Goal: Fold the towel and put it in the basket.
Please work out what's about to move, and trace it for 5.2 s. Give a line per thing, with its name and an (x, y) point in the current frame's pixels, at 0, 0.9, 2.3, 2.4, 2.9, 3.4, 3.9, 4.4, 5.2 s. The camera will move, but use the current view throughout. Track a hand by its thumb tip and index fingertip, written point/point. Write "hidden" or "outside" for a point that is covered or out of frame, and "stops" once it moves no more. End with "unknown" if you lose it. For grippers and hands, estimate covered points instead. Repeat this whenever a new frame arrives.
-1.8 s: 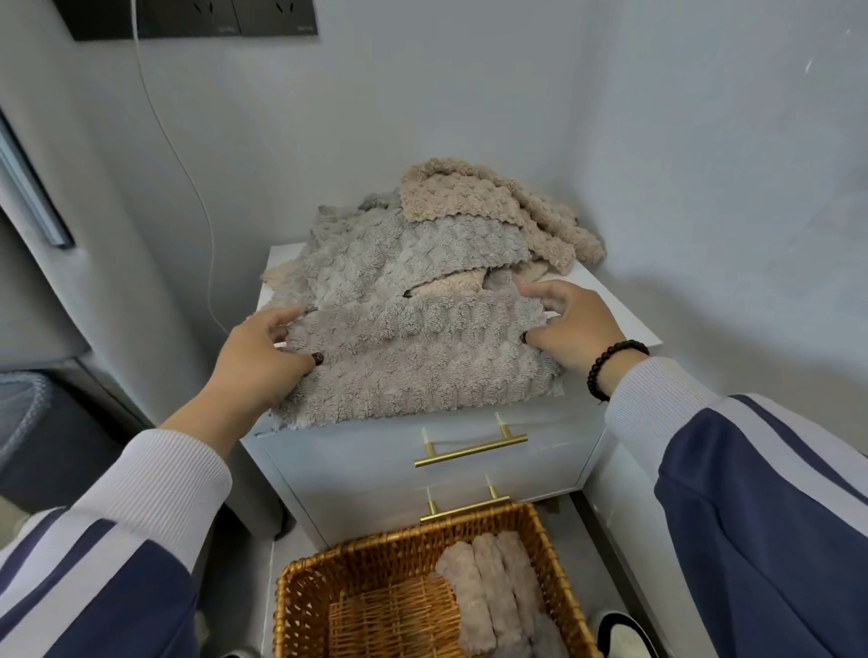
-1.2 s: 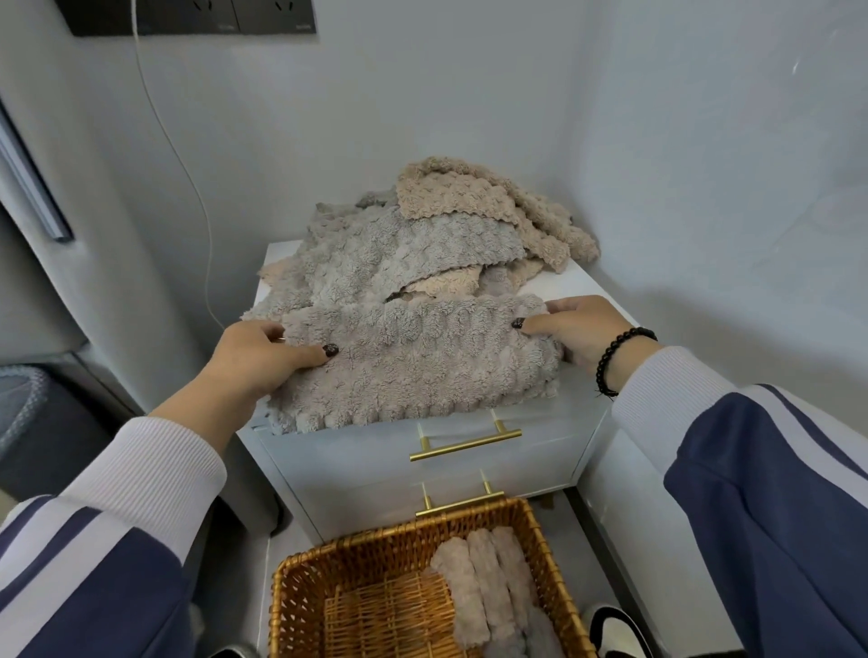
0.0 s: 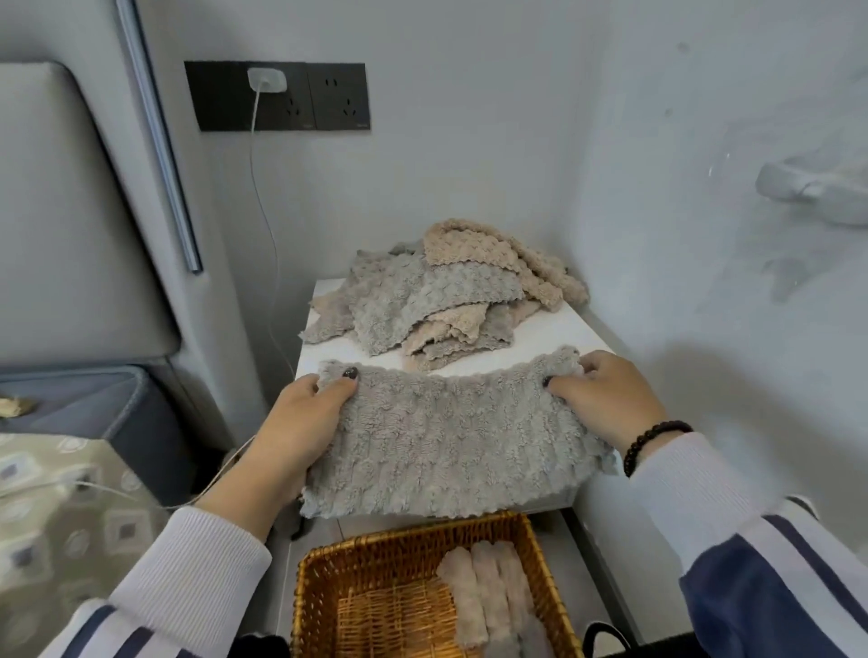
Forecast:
gray textured towel: (450, 437) (426, 396) (450, 384) (450, 379) (464, 367) (475, 458) (481, 559) (460, 620) outside
left hand: (364, 359)/(353, 375) (405, 356)/(410, 369) (423, 381)/(435, 372) (420, 375)/(432, 368) (407, 403)/(438, 377) (417, 421)/(429, 425) (446, 543)/(470, 473) (438, 598)/(427, 560) (449, 617)/(451, 644)
right hand: (549, 377)/(560, 379) (449, 380)/(426, 350) (483, 377)/(473, 370) (471, 392)/(456, 390) (530, 388)/(492, 354) (498, 423)/(506, 436) (494, 593)/(486, 546) outside/(482, 609) outside

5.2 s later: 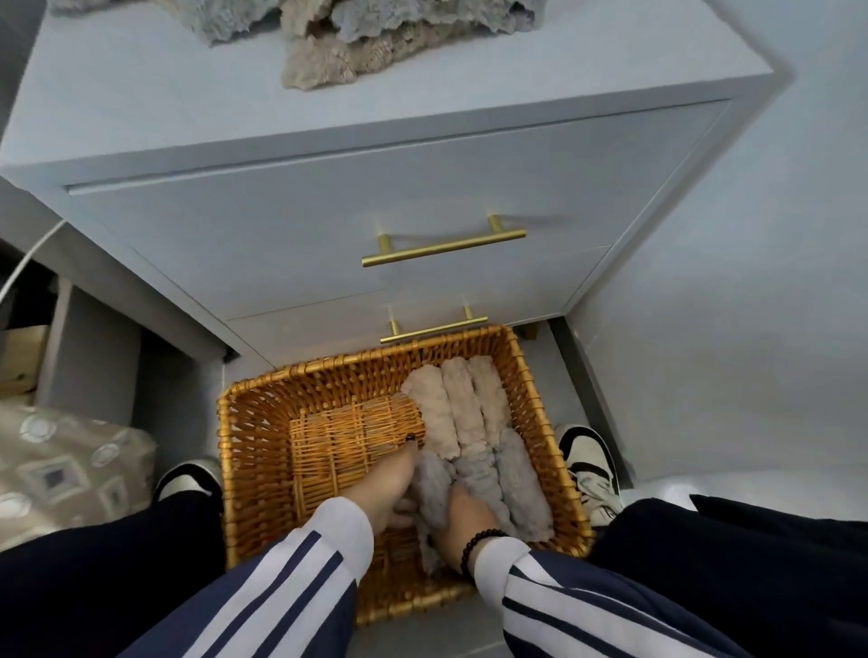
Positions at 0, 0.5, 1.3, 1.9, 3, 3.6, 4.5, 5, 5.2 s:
gray textured towel: (433, 495) (443, 488) (450, 480) (448, 462) stops
beige textured towel: hidden hidden hidden hidden outside outside (455, 166) (412, 351) (478, 246)
left hand: (415, 442)/(419, 461) (423, 419)/(453, 461) (437, 418)/(437, 443) (432, 253)/(422, 302) outside outside unknown
right hand: (438, 516)/(451, 493) (455, 518)/(459, 485) (455, 509)/(462, 506) (518, 299)/(524, 322) outside outside unknown

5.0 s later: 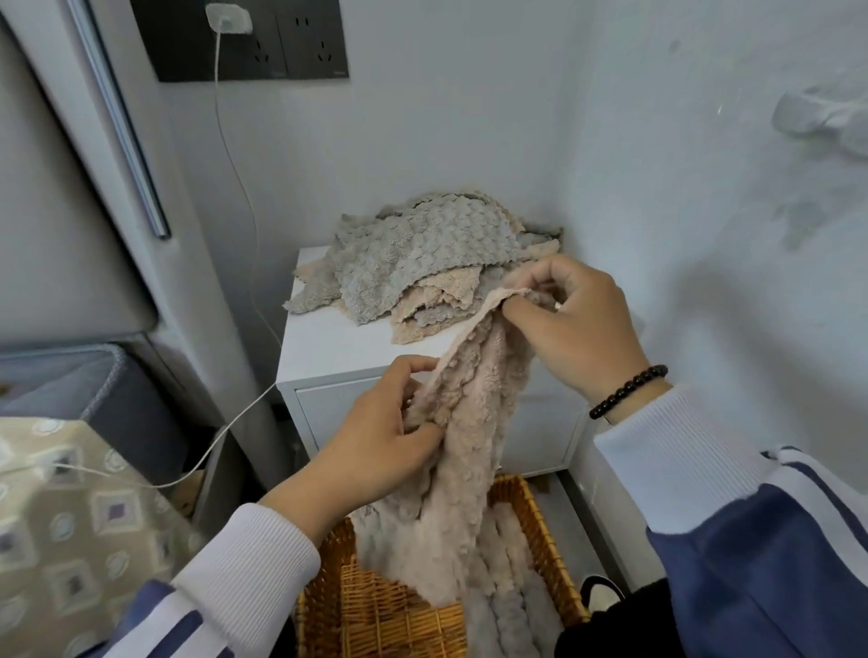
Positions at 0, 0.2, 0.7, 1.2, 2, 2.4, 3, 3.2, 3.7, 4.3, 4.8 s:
beige textured towel: (454, 454) (479, 413) (419, 401) (402, 422) (407, 378) (395, 362) (395, 332) (402, 344) (398, 336) (401, 311) (410, 318)
left hand: (437, 415)/(452, 368) (412, 398)/(440, 382) (341, 318)/(402, 325) (368, 366)/(399, 377) (310, 334)/(309, 338) (293, 321)/(302, 332) (323, 269)/(329, 259) (351, 329)/(283, 267) (380, 323)/(370, 281) (378, 292)/(363, 253) (316, 318)/(328, 297)
right hand: (507, 298)/(509, 296) (528, 288)/(529, 286) (471, 298)/(435, 319) (471, 326)/(454, 337) (494, 317)/(521, 315) (457, 282)/(460, 275) (459, 272)/(460, 273) (462, 314)/(458, 291) (426, 306)/(454, 274) (426, 281)/(438, 267) (488, 263)/(485, 280)

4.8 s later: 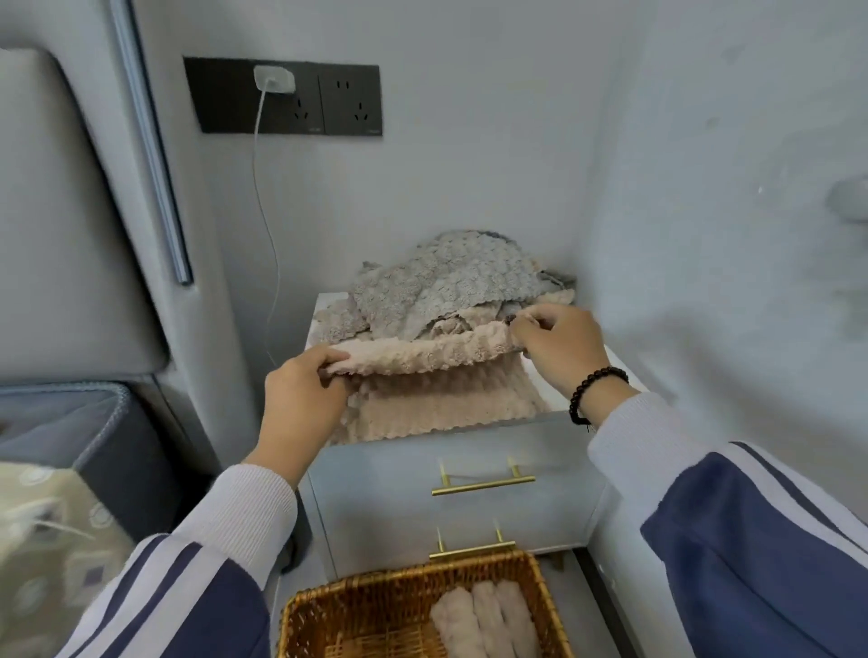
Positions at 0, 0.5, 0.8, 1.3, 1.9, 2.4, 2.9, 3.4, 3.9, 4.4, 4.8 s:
beige textured towel: (431, 380) (431, 401) (432, 433) (436, 391) (426, 408) (419, 385) (416, 374) (416, 374) (418, 375) (447, 385) (504, 456)
left hand: (332, 374)/(346, 351) (321, 399)/(320, 402) (347, 393)/(338, 411) (346, 324)/(341, 344) (338, 371)/(343, 381) (336, 362)/(344, 367) (327, 362)/(337, 362) (324, 364)/(319, 375) (328, 377)/(330, 376) (343, 347)/(339, 336) (351, 443)/(371, 432)
right hand: (516, 327)/(514, 345) (537, 411)/(549, 396) (503, 415)/(509, 412) (543, 342)/(538, 330) (519, 390)/(518, 357) (502, 370)/(512, 345) (510, 340)/(510, 335) (505, 351)/(508, 348) (482, 354)/(508, 349) (543, 343)/(591, 353) (646, 367)/(639, 393)

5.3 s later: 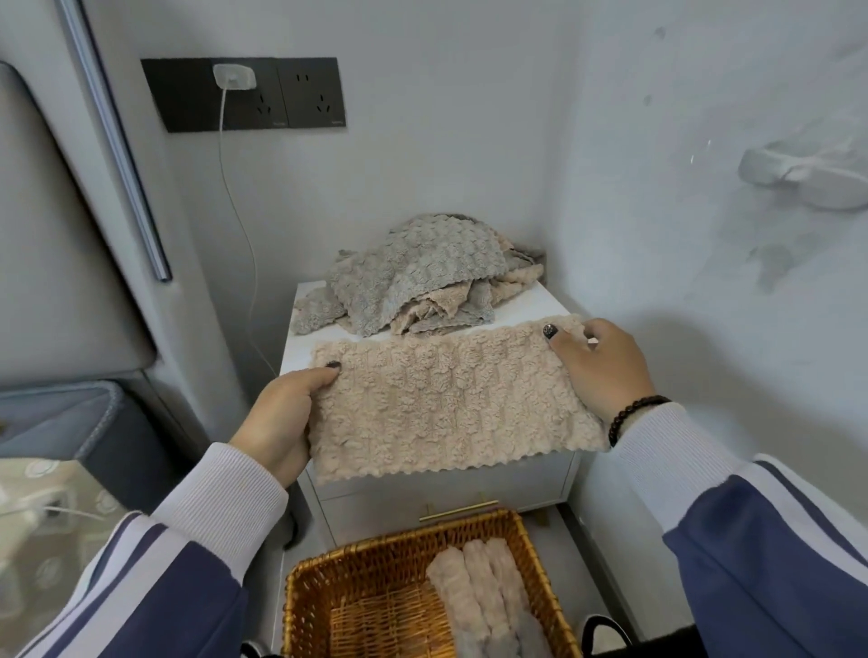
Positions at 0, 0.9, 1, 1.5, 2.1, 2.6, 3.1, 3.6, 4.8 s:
beige textured towel: (452, 400) (402, 411) (398, 412) (405, 394) (448, 442) (421, 400) (450, 405) (472, 406) (464, 563)
left hand: (338, 376)/(356, 376) (367, 347)/(406, 366) (375, 347)/(401, 365) (354, 343)/(380, 350) (420, 408)/(415, 410) (377, 380)/(386, 375) (407, 405)/(426, 407) (434, 435)/(443, 388) (445, 584)/(455, 520)
right hand: (551, 322)/(563, 336) (405, 372)/(380, 358) (408, 377)/(376, 354) (402, 368)/(419, 366) (448, 421)/(455, 397) (465, 380)/(441, 372) (483, 403)/(463, 383) (532, 414)/(495, 379) (492, 598)/(481, 558)

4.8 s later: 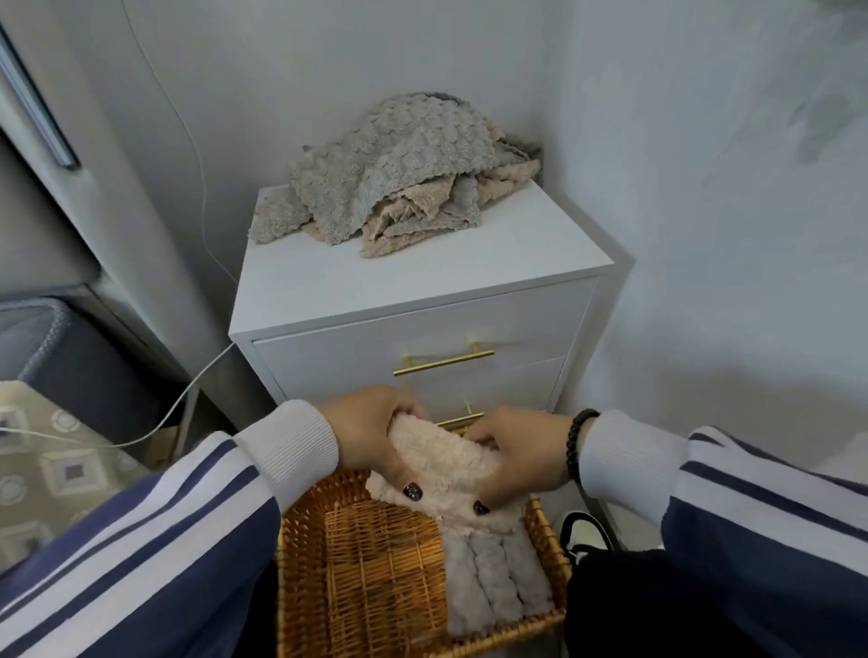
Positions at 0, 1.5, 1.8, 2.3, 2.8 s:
beige textured towel: (441, 472) (397, 504) (414, 501) (437, 501) (434, 500)
left hand: (420, 492)/(433, 432) (398, 496)/(392, 507) (413, 488)/(405, 496) (438, 491)/(441, 498) (435, 487)/(436, 494)
right hand: (469, 504)/(459, 467) (404, 524)/(410, 517) (426, 524)/(427, 516) (442, 514)/(449, 509) (435, 511)/(445, 512)

